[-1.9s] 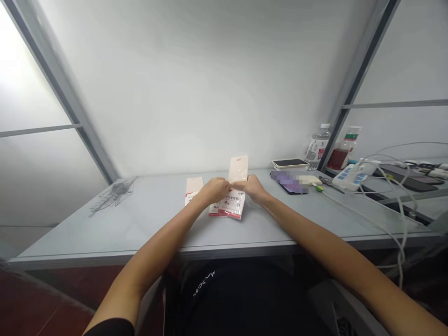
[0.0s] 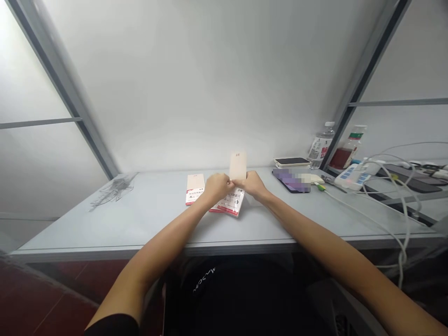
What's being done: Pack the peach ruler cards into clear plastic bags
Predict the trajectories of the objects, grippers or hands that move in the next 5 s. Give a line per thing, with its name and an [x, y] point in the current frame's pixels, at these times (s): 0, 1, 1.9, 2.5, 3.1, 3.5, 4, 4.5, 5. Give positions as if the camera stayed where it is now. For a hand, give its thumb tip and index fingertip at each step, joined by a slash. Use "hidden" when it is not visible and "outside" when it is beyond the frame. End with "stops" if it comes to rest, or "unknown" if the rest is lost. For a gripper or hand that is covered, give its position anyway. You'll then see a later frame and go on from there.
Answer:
peach ruler card: [236, 185] [240, 179] [203, 189] [198, 188] stops
clear plastic bag: [236, 185] [240, 179] [254, 190] [255, 194] [255, 194] hidden hidden hidden hidden
peach ruler card: [218, 203] [218, 203] [218, 203] [218, 203] [228, 186] [233, 182] stops
clear plastic bag: [218, 203] [218, 203] [218, 203] [218, 203] [228, 186] [234, 181] stops
left hand: [230, 183]/[227, 191] [232, 171]/[229, 176] [202, 186]/[198, 185] [220, 190]/[216, 191] [218, 183]/[216, 188] [225, 177]/[225, 182] [229, 180]/[229, 189] [229, 184]/[227, 193] [230, 184]/[227, 188]

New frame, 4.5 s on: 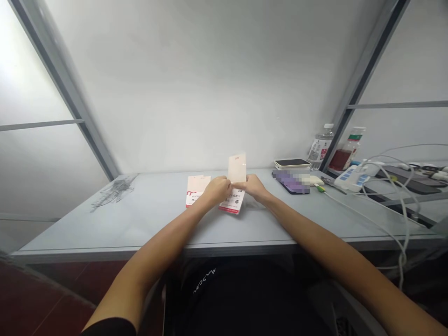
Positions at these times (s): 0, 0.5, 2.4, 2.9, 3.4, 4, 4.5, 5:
clear plastic bag: [234, 184] [235, 184] [238, 183] [237, 183] [237, 184] [235, 184] [239, 177] [239, 176]
left hand: [230, 185]/[228, 193] [231, 185]/[228, 189] [229, 184]/[229, 191] [225, 188]/[228, 193] [226, 189]/[228, 194] [230, 187]/[229, 190] [230, 177]/[229, 181] [227, 174]/[228, 174]

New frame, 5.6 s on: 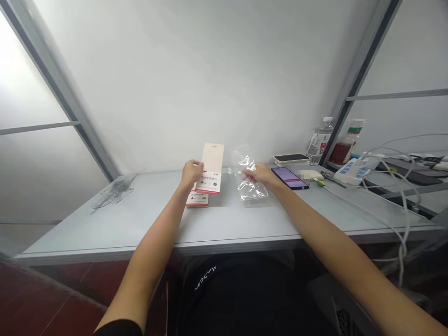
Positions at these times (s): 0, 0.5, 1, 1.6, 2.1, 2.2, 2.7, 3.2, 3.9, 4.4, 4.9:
peach ruler card: [211, 168] [199, 189] [197, 188] [196, 189] [197, 183] [200, 174] [230, 168] [238, 173] [221, 164] [217, 163] [209, 156]
clear plastic bag: [249, 175] [254, 189] [254, 189] [254, 190] [254, 188] [253, 185] [243, 173] [248, 187] [242, 178] [242, 179] [236, 180]
left hand: [203, 166]/[202, 167] [192, 187]/[191, 185] [202, 185]/[192, 186] [203, 193]/[191, 190] [203, 183]/[196, 181] [206, 175]/[201, 175] [233, 170]/[231, 172] [237, 179]/[236, 179] [223, 166]/[219, 167] [219, 163]/[215, 164] [212, 158]/[208, 159]
right hand: [240, 171]/[244, 172] [247, 179]/[257, 181] [248, 180]/[259, 182] [247, 183]/[260, 186] [248, 182]/[254, 183] [248, 177]/[248, 177] [237, 170]/[243, 171] [238, 173]/[243, 176] [239, 164]/[239, 167] [234, 169]/[239, 166] [233, 170]/[238, 166]

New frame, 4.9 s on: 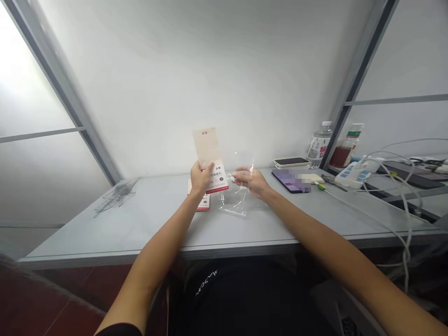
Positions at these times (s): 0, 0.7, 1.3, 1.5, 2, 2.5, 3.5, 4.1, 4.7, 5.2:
peach ruler card: [211, 161] [220, 167] [205, 162] [206, 163] [216, 162] [227, 176] [224, 187] [226, 188] [227, 200] [228, 201]
clear plastic bag: [237, 184] [243, 183] [237, 183] [236, 183] [234, 181] [240, 179] [238, 185] [241, 184] [244, 201] [243, 202]
left hand: [213, 163]/[209, 163] [222, 168]/[220, 168] [207, 161]/[206, 163] [207, 161]/[206, 164] [217, 164]/[215, 165] [230, 177]/[229, 177] [225, 172]/[226, 175] [227, 176]/[228, 177] [231, 188]/[234, 187] [232, 191]/[234, 187]
right hand: [234, 175]/[238, 170] [232, 175]/[237, 175] [230, 180]/[230, 175] [230, 178]/[230, 175] [230, 176]/[227, 174] [234, 173]/[234, 171] [230, 176]/[231, 171] [234, 173]/[234, 171] [238, 172]/[241, 169] [237, 171]/[239, 168]

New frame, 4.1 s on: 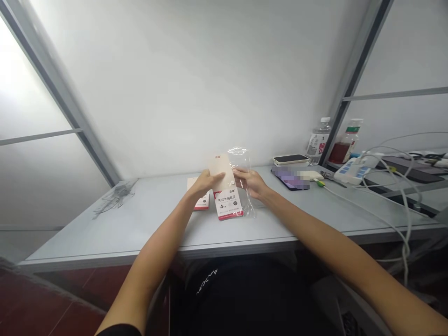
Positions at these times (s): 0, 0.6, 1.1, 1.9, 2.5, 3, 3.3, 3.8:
peach ruler card: [225, 187] [227, 198] [227, 200] [228, 185] [231, 181] [233, 183] [237, 179] [237, 181]
clear plastic bag: [240, 183] [243, 199] [243, 201] [236, 187] [234, 181] [235, 182] stops
left hand: [226, 175]/[227, 176] [230, 187]/[233, 186] [231, 190]/[234, 186] [230, 177]/[227, 182] [225, 173]/[216, 184] [226, 174]/[221, 187] [232, 175]/[227, 185] [234, 177]/[232, 181]
right hand: [233, 172]/[233, 170] [237, 170]/[240, 167] [236, 170]/[238, 166] [235, 169]/[234, 169] [232, 174]/[235, 166] [228, 179]/[231, 170] [231, 175]/[234, 167] [231, 175]/[232, 169]

